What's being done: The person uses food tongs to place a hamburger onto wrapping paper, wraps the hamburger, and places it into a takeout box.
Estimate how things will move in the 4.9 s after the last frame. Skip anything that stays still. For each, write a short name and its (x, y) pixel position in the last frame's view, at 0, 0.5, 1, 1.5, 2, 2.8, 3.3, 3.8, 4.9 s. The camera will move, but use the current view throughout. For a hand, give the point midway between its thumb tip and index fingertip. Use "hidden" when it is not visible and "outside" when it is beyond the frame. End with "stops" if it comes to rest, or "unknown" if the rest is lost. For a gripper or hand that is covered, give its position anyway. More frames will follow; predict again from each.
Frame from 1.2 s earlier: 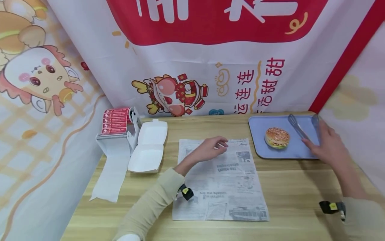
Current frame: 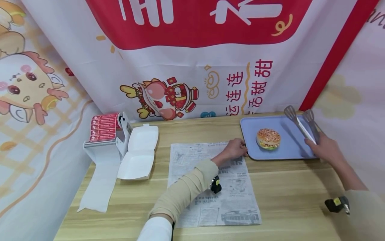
metal food tongs: (307, 130) (295, 142) (281, 150) (277, 154) (280, 152) (277, 154) (261, 160) (239, 171) (215, 188)
sesame bun hamburger: (268, 139) (268, 139) (268, 139) (268, 139) (271, 138) (266, 137) (250, 141) (227, 152) (205, 167)
left hand: (243, 146) (243, 147) (243, 146) (243, 146) (235, 143) (184, 168) (183, 178) unknown
right hand: (306, 139) (298, 150) (286, 160) (281, 164) (282, 161) (280, 167) (265, 167) (245, 177) (226, 190)

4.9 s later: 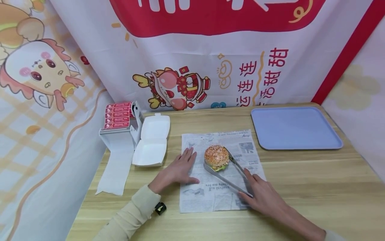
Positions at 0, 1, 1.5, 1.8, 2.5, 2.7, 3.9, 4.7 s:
metal food tongs: (231, 174) (275, 148) (299, 127) (306, 124) (311, 125) (309, 128) stops
right hand: (238, 179) (274, 157) (297, 136) (303, 135) (308, 132) (292, 124) (211, 136) (214, 135)

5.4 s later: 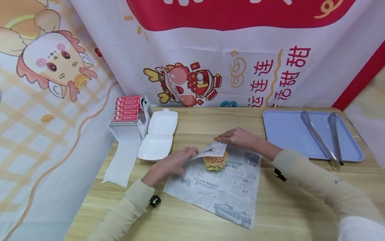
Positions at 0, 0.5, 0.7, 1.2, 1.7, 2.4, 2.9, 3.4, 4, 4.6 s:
newsprint-pattern wrapping paper: (217, 177) (219, 178) (218, 178) (218, 179) (218, 180) (218, 179) (217, 167) (213, 161) (213, 162) (214, 165)
left hand: (190, 159) (216, 160) (216, 161) (216, 164) (214, 162) (214, 162) (213, 159) (205, 148) (206, 151) (206, 155)
right hand: (217, 141) (222, 137) (235, 138) (242, 194) (235, 212) (236, 212) (228, 163) (213, 142) (212, 141) (208, 163)

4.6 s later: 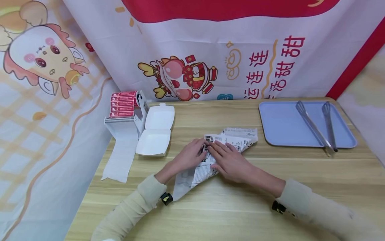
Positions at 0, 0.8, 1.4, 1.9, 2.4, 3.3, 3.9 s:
newsprint-pattern wrapping paper: (212, 158) (216, 158) (219, 160) (223, 162) (229, 161) (230, 160) (232, 157)
left hand: (205, 148) (216, 151) (220, 154) (221, 152) (223, 150) (228, 148) (230, 146)
right hand: (206, 156) (233, 142) (243, 134) (242, 143) (237, 167) (263, 180) (236, 185)

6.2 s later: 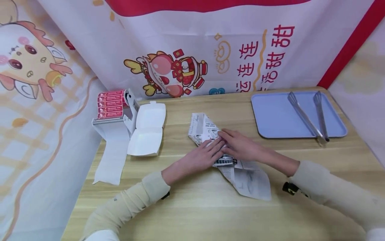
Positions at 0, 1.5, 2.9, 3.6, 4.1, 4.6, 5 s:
left hand: (217, 153) (207, 152) (218, 144) stops
right hand: (217, 141) (214, 144) (220, 125) (217, 123) (217, 128) (218, 122) (223, 113)

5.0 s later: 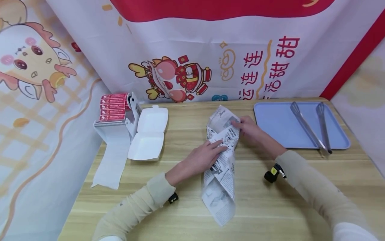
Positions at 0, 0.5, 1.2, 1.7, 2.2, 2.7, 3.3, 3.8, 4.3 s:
left hand: (221, 152) (218, 151) (211, 130) (204, 127) (204, 136) (206, 130) (210, 129) (209, 136) (212, 134)
right hand: (226, 120) (214, 149) (213, 158) stops

